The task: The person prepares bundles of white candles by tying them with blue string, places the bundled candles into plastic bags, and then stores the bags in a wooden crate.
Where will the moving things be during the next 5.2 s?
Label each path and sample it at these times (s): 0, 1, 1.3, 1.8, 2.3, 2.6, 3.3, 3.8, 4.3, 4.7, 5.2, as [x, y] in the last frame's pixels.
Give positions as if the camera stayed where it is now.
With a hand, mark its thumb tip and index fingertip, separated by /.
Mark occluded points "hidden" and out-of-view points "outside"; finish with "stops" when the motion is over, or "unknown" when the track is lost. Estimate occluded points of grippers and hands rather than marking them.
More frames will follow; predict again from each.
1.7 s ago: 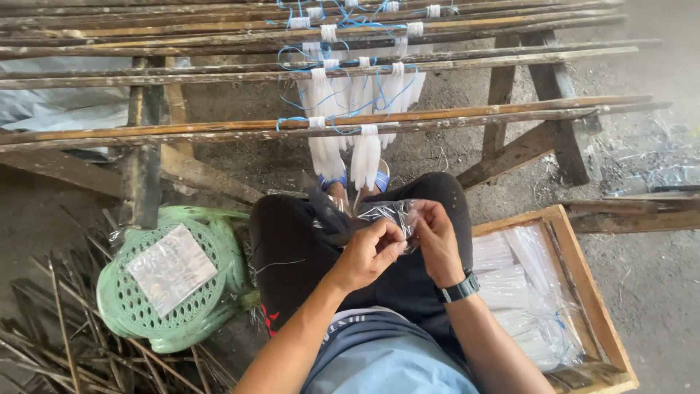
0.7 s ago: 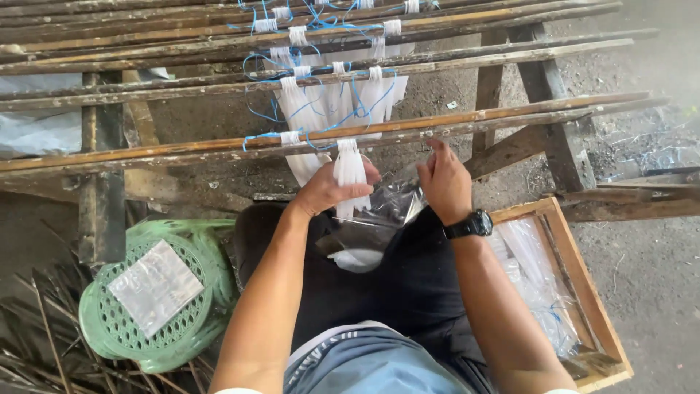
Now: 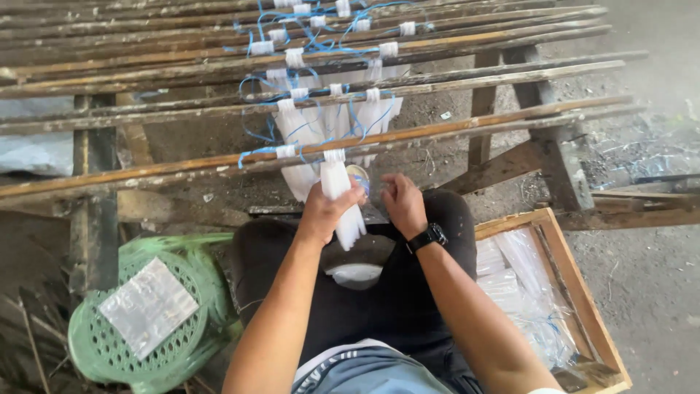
clear plastic bag: [375, 212] [367, 221] [358, 233] [338, 242] [334, 284] [337, 275] [346, 255] [361, 223] [368, 209] stops
bundle of white candles: [342, 202] [341, 194] [339, 198] [319, 196] [326, 220] [330, 219] [336, 214] [361, 198] [359, 189] [349, 168] [343, 162]
bundle of white candles: [297, 181] [297, 181] [297, 181] [297, 181] [302, 162] [301, 162] [301, 203] [314, 208] [329, 226] [327, 199] [323, 193]
gray wax-flecked stick: [323, 156] [278, 152] stops
orange-brown stick: [312, 149] [312, 149] [312, 149] [312, 149] [279, 140] [282, 141] [274, 163] [299, 164] [300, 162] [289, 128] [279, 120]
left hand: [366, 188]/[358, 188] [349, 207]/[335, 185] [346, 231]/[334, 228] [339, 242]/[330, 236] [316, 163]/[289, 152] [311, 165]/[288, 149] [320, 194]/[312, 191] [339, 203]/[338, 193] [351, 235]/[350, 221] [354, 196]/[344, 188] [347, 181]/[338, 174]
right hand: [384, 190]/[387, 179] [378, 190]/[370, 190] [370, 199]/[362, 200] [334, 246]/[331, 224] [339, 272]/[340, 268] [346, 267]/[343, 264] [353, 252]/[348, 253] [360, 240]/[359, 238] [364, 243]/[364, 244] [362, 246]/[356, 242] [360, 249]/[360, 244]

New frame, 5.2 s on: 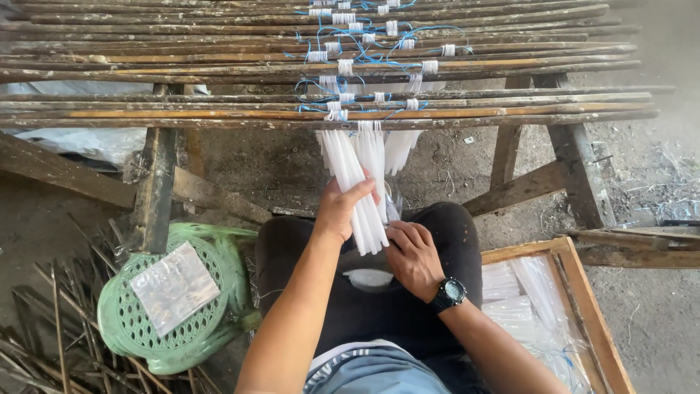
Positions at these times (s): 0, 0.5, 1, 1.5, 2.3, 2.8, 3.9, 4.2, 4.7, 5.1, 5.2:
clear plastic bag: [390, 208] [398, 220] [398, 223] [402, 221] [390, 224] [385, 228] [369, 231] [367, 193] [360, 181] [359, 189] [360, 198]
bundle of white candles: [373, 166] [376, 167] [375, 168] [377, 176] [378, 181] [375, 182] [378, 186] [375, 177] [371, 179] [368, 187] [369, 195]
bundle of white candles: [353, 192] [355, 185] [354, 183] [351, 184] [349, 178] [348, 181] [352, 185] [351, 176] [348, 175] [347, 182] [350, 191]
orange-brown stick: [330, 115] [326, 130] stops
left hand: [378, 181]/[370, 175] [373, 168]/[365, 167] [370, 165]/[356, 161] [373, 169]/[349, 165] [379, 171]/[348, 163] [374, 176]/[340, 165] [354, 211]/[353, 207] [342, 196]/[343, 191] [332, 170]/[330, 168] [326, 163]/[329, 160] [323, 164]/[330, 160]
right hand: [383, 247]/[383, 243] [389, 245]/[383, 242] [383, 245]/[380, 240] [379, 247]/[374, 242] [351, 269]/[361, 248] [368, 260]/[370, 242] [376, 220]/[371, 218] [400, 184]/[399, 173] [386, 172]/[384, 175] [392, 167]/[388, 177] [395, 166]/[393, 172]

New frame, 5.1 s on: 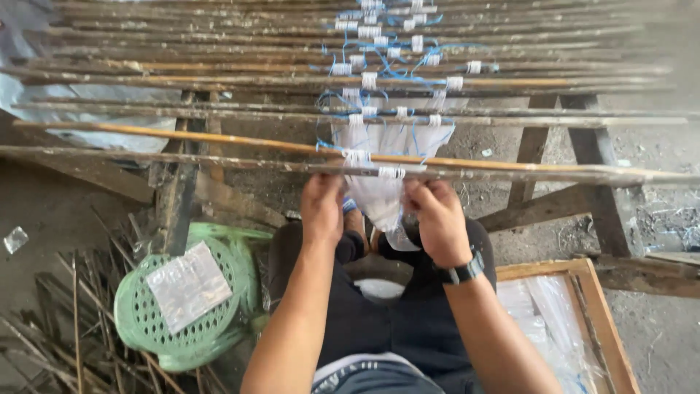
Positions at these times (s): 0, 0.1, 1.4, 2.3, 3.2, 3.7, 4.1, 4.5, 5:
clear plastic bag: [378, 205] [379, 214] [375, 238] [370, 233] [374, 239] stops
bundle of white candles: [387, 204] [388, 212] [383, 235] [377, 235] [382, 239] stops
bundle of white candles: [366, 197] [369, 206] [367, 227] [365, 229] [369, 235] stops
gray wax-flecked stick: [355, 171] [355, 171] [355, 171] [365, 189] [371, 187] stops
orange-brown stick: [350, 154] [350, 154] [350, 154] [367, 183] [375, 180] stops
blue string: [329, 148] [329, 148] [329, 148] [329, 148] [391, 173] [386, 195] [376, 173] [392, 159] [405, 159]
left hand: [347, 177]/[350, 175] [344, 178]/[350, 174] [375, 231]/[361, 206] [322, 195]/[303, 170] [376, 145]/[378, 158] [369, 132]/[375, 142] [385, 169]/[356, 178] [382, 149]/[373, 155] [382, 140]/[367, 99]
right hand: [412, 185]/[408, 195] [416, 184]/[413, 190] [369, 220]/[374, 190] [369, 213]/[372, 194] [367, 208]/[367, 194] [370, 212]/[369, 197] [376, 213]/[375, 197] [372, 208]/[370, 191] [373, 213]/[371, 196]

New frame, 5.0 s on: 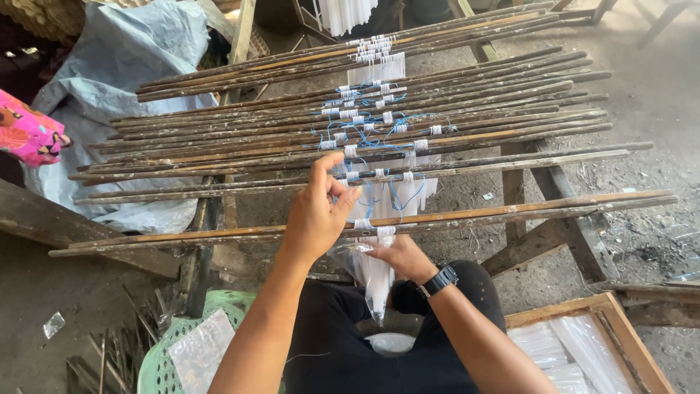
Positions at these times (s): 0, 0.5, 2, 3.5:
clear plastic bag: [375, 279] [376, 278] [375, 266] [427, 289]
bundle of white candles: [382, 278] [383, 278] [379, 268] [435, 288]
bundle of white candles: [370, 275] [371, 275] [369, 265] [414, 285]
gray wax-flecked stick: [365, 232] [365, 232] [365, 232] [270, 268]
orange-brown stick: [361, 224] [361, 224] [361, 224] [280, 259]
blue string: [365, 201] [368, 198] [353, 214] [431, 175]
left hand: [356, 190]/[341, 160] [368, 200]/[370, 165] [332, 199]/[341, 181] [123, 373]/[127, 345]
right hand: [369, 255]/[366, 241] [369, 251]/[366, 237] [374, 253]/[378, 233] [424, 212]/[419, 207]

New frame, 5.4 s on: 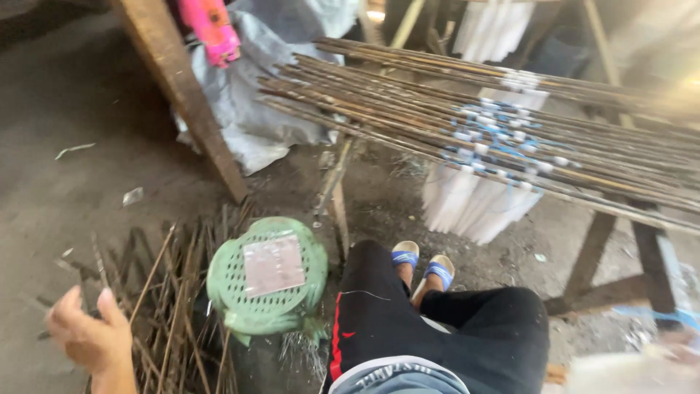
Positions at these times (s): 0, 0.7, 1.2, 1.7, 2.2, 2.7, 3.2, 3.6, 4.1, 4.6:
clear plastic bag: [623, 374] [571, 324] [617, 351] [589, 344] outside outside outside outside hidden hidden
bundle of white candles: [623, 379] [577, 329] [624, 358] [594, 348] outside outside outside outside hidden hidden
bundle of white candles: [614, 367] [560, 316] [608, 342] [587, 337] outside outside outside outside hidden hidden
blue string: [662, 317] [609, 308] [643, 331] [620, 355] outside outside outside hidden hidden hidden
pale gray stick: [465, 169] [465, 169] [465, 169] [465, 169] [465, 169] [465, 169] [465, 169] [465, 169] [465, 169] [448, 164]
bundle of white candles with blue string: [503, 213] [503, 213] [503, 213] [503, 213] [503, 213] [503, 213] [503, 213] [503, 213] [503, 213] [488, 214]
left hand: [106, 294]/[80, 296] [573, 358]/[555, 325] [608, 386]/[594, 364] [614, 383]/[607, 326] [661, 360]/[674, 317] [430, 261]/[431, 242] [432, 248]/[424, 237] [424, 245]/[416, 235] [455, 203]/[450, 197] [432, 183]/[430, 143]
right hand: [682, 358]/[652, 338] [610, 315]/[594, 305] [694, 362]/[694, 321] [599, 350]/[574, 318] outside outside [586, 392]/outside outside [565, 359]/[563, 353] [543, 211]/[565, 177]

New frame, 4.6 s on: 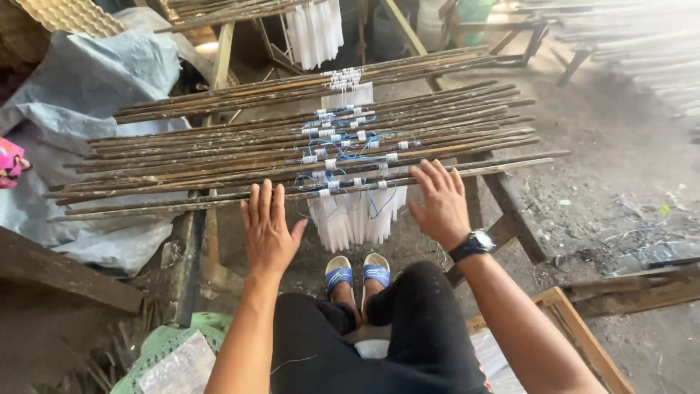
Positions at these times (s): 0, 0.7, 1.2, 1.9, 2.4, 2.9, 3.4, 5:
pale gray stick: [317, 193] [313, 233] [316, 233] [326, 231] [320, 231] [322, 231] [303, 235] [325, 223]
bundle of white candles with blue string: [330, 221] [340, 262] [332, 240] [341, 248] [343, 261] [341, 248] [382, 250] [395, 245]
bundle of white candles with blue string: [381, 214] [393, 257] [385, 234] [385, 246] [395, 258] [393, 244] [410, 245] [416, 247]
left hand: [305, 223]/[281, 188] [310, 259]/[284, 232] [314, 260]/[287, 228] [309, 263]/[284, 229] [309, 262]/[284, 229] [312, 267]/[286, 230] [310, 265]/[289, 233] [163, 362]/[164, 359]
right hand: [412, 204]/[413, 169] [423, 242]/[429, 213] [415, 243]/[425, 209] [368, 244]/[369, 244] [367, 213]/[369, 213] [366, 188]/[377, 188] [430, 179]/[444, 186] [413, 211]/[418, 220]

